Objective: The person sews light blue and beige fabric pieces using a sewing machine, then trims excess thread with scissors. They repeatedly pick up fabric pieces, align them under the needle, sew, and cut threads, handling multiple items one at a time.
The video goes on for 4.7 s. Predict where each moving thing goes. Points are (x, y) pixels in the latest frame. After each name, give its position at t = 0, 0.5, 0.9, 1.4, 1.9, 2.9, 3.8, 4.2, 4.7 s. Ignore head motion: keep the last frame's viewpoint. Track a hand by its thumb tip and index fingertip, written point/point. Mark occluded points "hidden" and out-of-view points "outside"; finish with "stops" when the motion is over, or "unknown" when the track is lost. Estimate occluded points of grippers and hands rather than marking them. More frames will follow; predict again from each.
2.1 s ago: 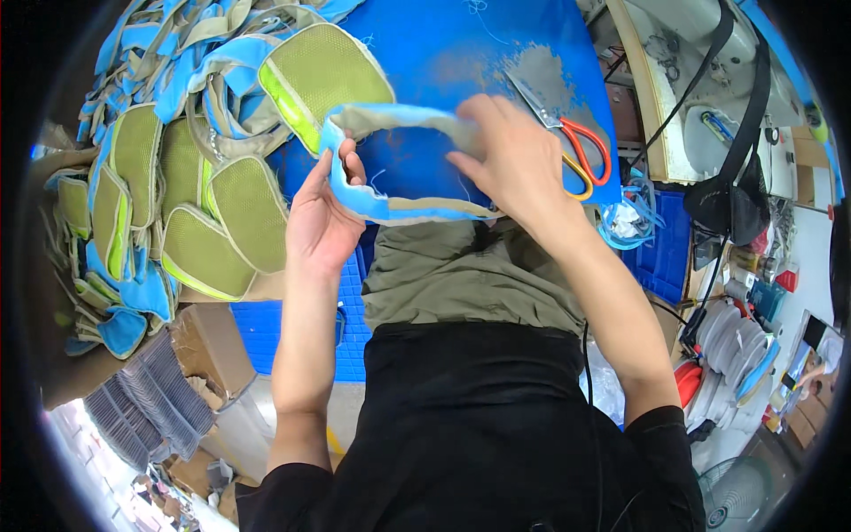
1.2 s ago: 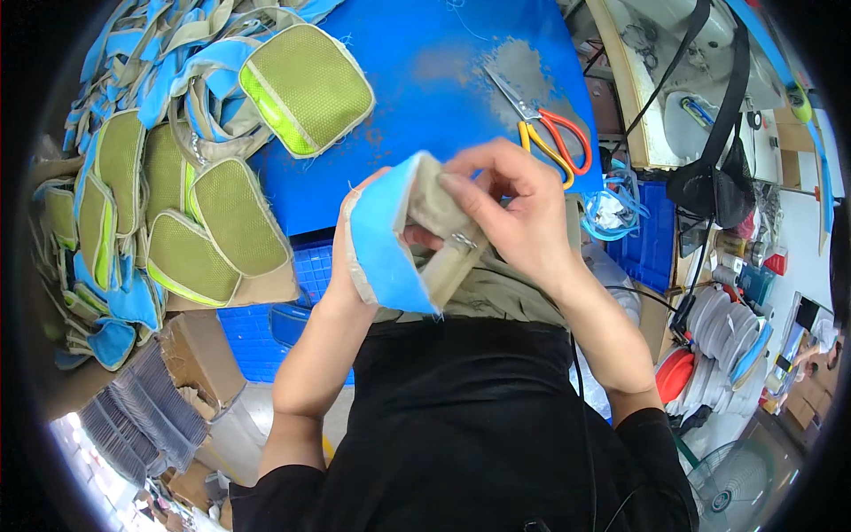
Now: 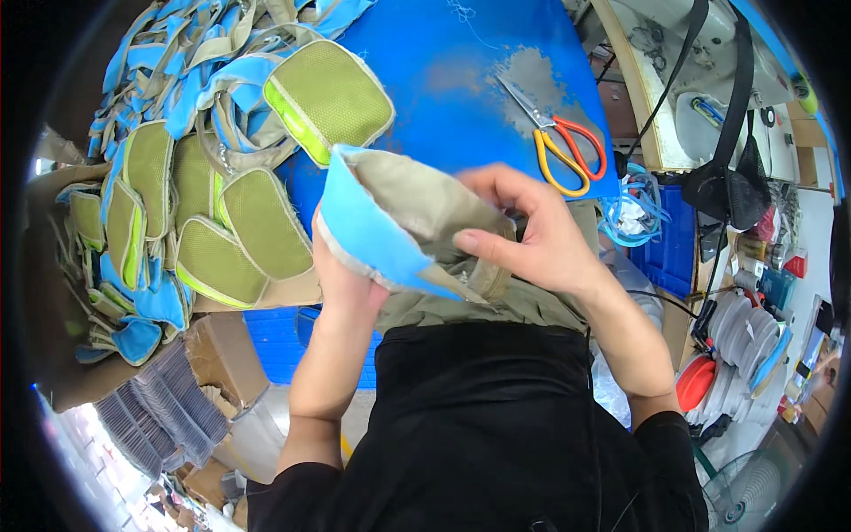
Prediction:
light blue and beige zippered fabric loop: (410, 226) (415, 220) (418, 223) (413, 220) (388, 205) (393, 250) (395, 211) (379, 223) (387, 227)
left hand: (336, 182)/(371, 158) (335, 189)/(381, 162) (360, 194)/(409, 173) (391, 173)/(383, 141) (268, 154)/(307, 128) (353, 163)/(415, 152) (361, 171)/(384, 170) (330, 164)/(332, 132) (362, 243)/(412, 223)
right hand: (464, 224)/(462, 190) (491, 220)/(490, 205) (475, 154)/(478, 138) (430, 254)/(430, 231) (489, 256)/(487, 243) (422, 210)/(422, 191) (411, 291)/(410, 236) (420, 303)/(419, 289) (421, 299)/(432, 283)

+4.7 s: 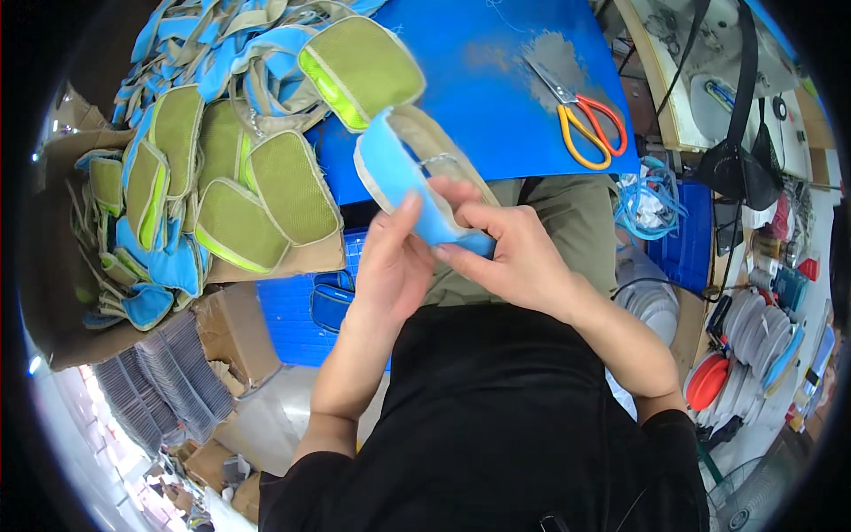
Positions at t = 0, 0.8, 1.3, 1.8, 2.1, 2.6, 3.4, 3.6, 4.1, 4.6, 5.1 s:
light blue and beige zippered fabric loop: (419, 180) (443, 157) (469, 151) (451, 169) (407, 219) (399, 247) (412, 259) (431, 257) (452, 251) (450, 252) (453, 294)
green mesh pouch panel: (293, 186) (293, 186) (293, 186) (293, 186) (293, 186) (303, 182) (284, 148) (286, 93) (306, 92) stops
green mesh pouch panel: (241, 225) (241, 225) (241, 225) (241, 225) (241, 225) (241, 225) (241, 225) (241, 225) (241, 225) (245, 196) (250, 200)
left hand: (394, 190)/(443, 178) (470, 147)/(433, 97) (364, 159)/(366, 148) (181, 209)/(149, 224) (173, 175)/(143, 196) (324, 236)/(294, 237) (309, 204)/(279, 182) (333, 136)/(305, 118) (270, 218)/(262, 221) (249, 232)/(241, 215) (244, 239)/(234, 214)
right hand: (448, 253)/(459, 239) (501, 177)/(510, 181) (532, 148)/(555, 163) (492, 192)/(509, 197) (432, 257)/(433, 250) (415, 294)/(415, 285) (440, 300)/(444, 292) (455, 296)/(459, 287) (493, 287)/(498, 281) (479, 319)/(477, 307) (459, 389)/(455, 378)

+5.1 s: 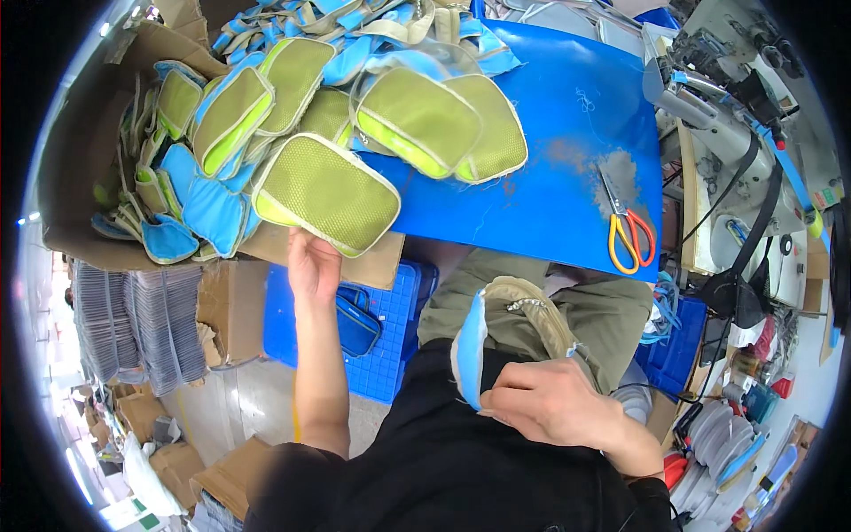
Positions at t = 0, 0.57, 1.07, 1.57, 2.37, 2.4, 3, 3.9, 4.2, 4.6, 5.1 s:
light blue and beige zippered fabric loop: (512, 339) (475, 306) (541, 259) (535, 277) (466, 196) (467, 196) (468, 263) (493, 256) (494, 263) (478, 277) (465, 294)
green mesh pouch panel: (418, 121) (418, 121) (418, 121) (418, 121) (353, 132) (351, 133) (430, 141) (446, 163) (452, 177) (427, 212) (387, 235)
green mesh pouch panel: (326, 194) (444, 248) (508, 200) (526, 211) (461, 126) (477, 134) stops
left hand: (311, 227)/(307, 199) (416, 253)/(438, 231) (460, 218)/(456, 215) (404, 168)/(392, 170) (344, 170)/(328, 141) (341, 173)/(324, 142) (386, 180)/(380, 153) (379, 196)/(426, 167) (401, 194)/(444, 175) (383, 228)/(408, 209) (330, 221)/(349, 203)
right hand: (494, 417)/(495, 405) (494, 313)/(497, 297) (557, 254)/(565, 245) (562, 266)/(569, 263) (536, 157)/(537, 161) (532, 159)/(534, 160) (495, 333)/(495, 320) (501, 263)/(505, 249) (500, 267)/(507, 253) (493, 283)/(498, 271) (475, 297)/(480, 288)

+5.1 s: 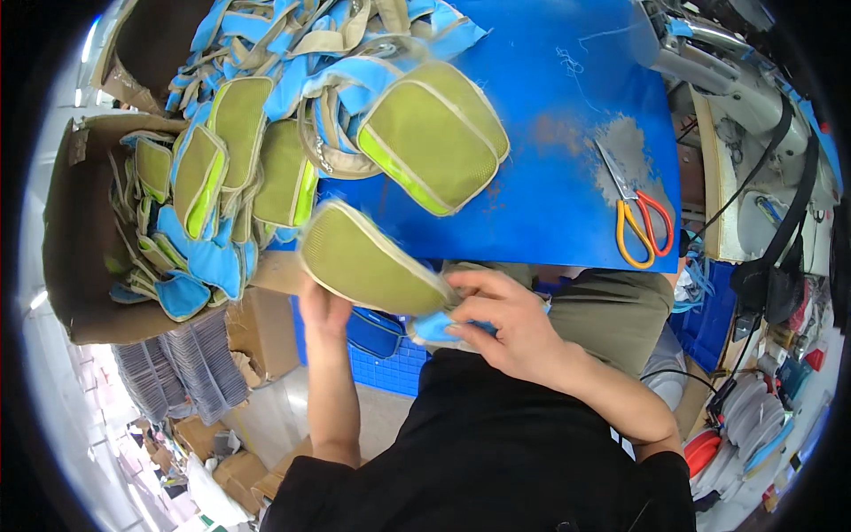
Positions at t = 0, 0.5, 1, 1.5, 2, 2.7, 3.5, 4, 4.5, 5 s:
light blue and beige zippered fabric loop: (445, 329) (466, 239) (478, 240) (530, 267) (532, 271) (535, 270) (553, 296) (571, 347) (620, 227) (624, 107)
green mesh pouch panel: (372, 259) (316, 191) (357, 176) stops
green mesh pouch panel: (428, 146) (414, 143) (454, 155) (504, 172) (536, 188) (556, 212) (560, 258) (582, 298) (635, 163) (675, 204)
left hand: (312, 259)/(329, 233) (304, 224)/(286, 219) (328, 237)/(306, 227) (521, 226)/(545, 229) (523, 260)/(514, 263) (535, 227)/(538, 213) (521, 261)/(485, 263) (528, 309)/(474, 319) (605, 154)/(568, 122) (628, 23)/(625, 9)
right hand: (457, 329)/(460, 320) (469, 183)/(472, 174) (508, 170)/(507, 180) (544, 257)/(554, 247) (568, 273)/(580, 261) (564, 282)/(579, 277) (593, 302)/(620, 309) (617, 344)/(647, 357) (660, 252)/(654, 227) (671, 108)/(650, 103)

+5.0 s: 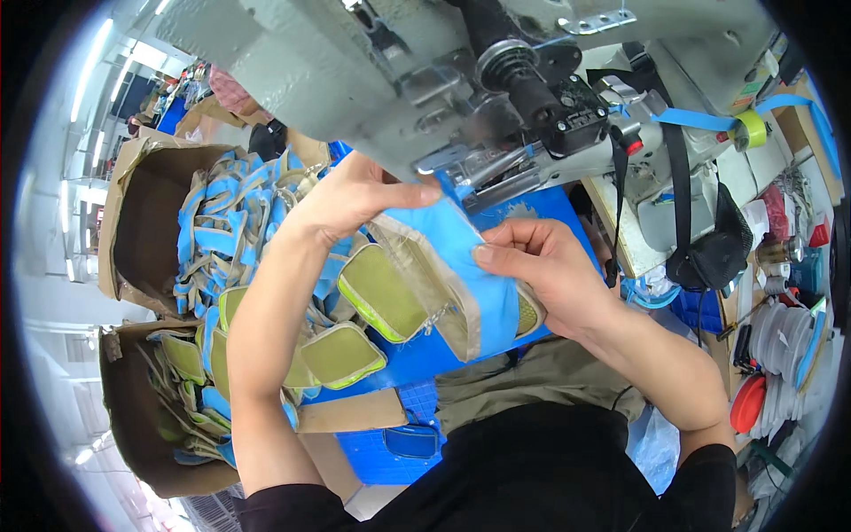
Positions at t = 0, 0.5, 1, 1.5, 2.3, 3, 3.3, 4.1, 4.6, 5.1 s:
light blue and beige zippered fabric loop: (452, 273) (460, 269) (475, 279) (475, 291) (473, 307) (466, 318) (459, 308) (437, 249) (443, 250) (438, 230)
green mesh pouch panel: (521, 306) (527, 300) (539, 312) (537, 323) (465, 244) (454, 259) (458, 260) (500, 281) (501, 282) (490, 250)
left hand: (436, 200)/(439, 171) (441, 196)/(437, 170) (464, 201)/(451, 199) (454, 185)/(447, 185) (444, 294)/(445, 264) (434, 274)/(401, 273) (437, 257)/(410, 258) (396, 125)/(415, 114) (409, 107)/(430, 98) (406, 110)/(403, 88)
right hand: (479, 257)/(470, 256) (484, 256)/(478, 252) (497, 275)/(494, 271) (493, 273)/(484, 269) (505, 293)/(504, 285) (497, 311)/(492, 302) (491, 305)/(488, 299) (477, 216)/(464, 211) (481, 213)/(463, 214) (479, 197)/(466, 200)

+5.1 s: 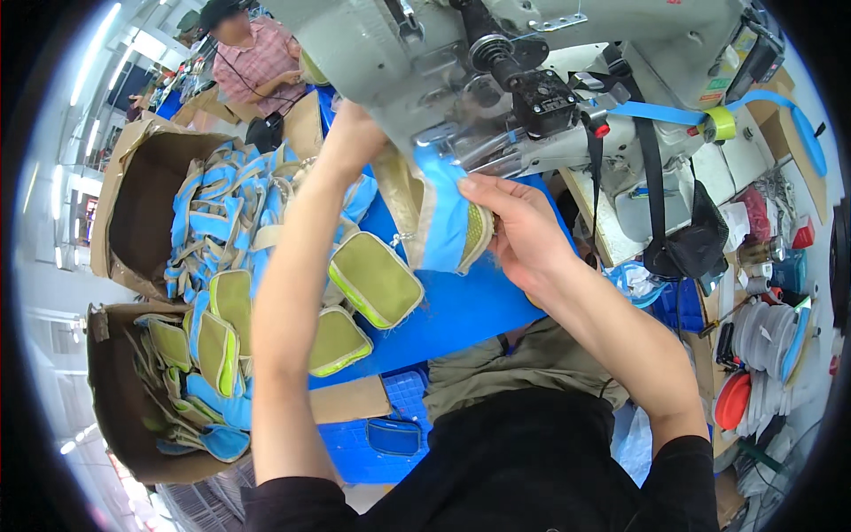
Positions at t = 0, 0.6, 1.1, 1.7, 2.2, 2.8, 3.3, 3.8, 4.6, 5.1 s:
light blue and beige zippered fabric loop: (428, 213) (454, 264) (453, 280) (435, 243) (450, 230) (439, 212) (435, 218) (442, 215) (442, 225) (448, 229)
green mesh pouch panel: (475, 233) (507, 323) (479, 230) (464, 208) (424, 203) (441, 194) (455, 187) hidden hidden hidden
left hand: (404, 104)/(402, 86) (503, 368)/(510, 331) (430, 209)/(443, 185) (423, 224)/(415, 207) (477, 260)/(483, 240) (455, 213)/(459, 190) (451, 216)/(445, 197) (452, 212)/(462, 197) (446, 232)/(457, 216) (451, 218)/(462, 192)
right hand: (467, 181)/(455, 185) (503, 284)/(479, 298) (463, 324)/(460, 342) (461, 234)/(460, 217) (470, 248)/(477, 229) (451, 207)/(460, 188) (448, 210)/(460, 198) (455, 210)/(458, 190) (455, 218)/(457, 204) (469, 218)/(462, 206)

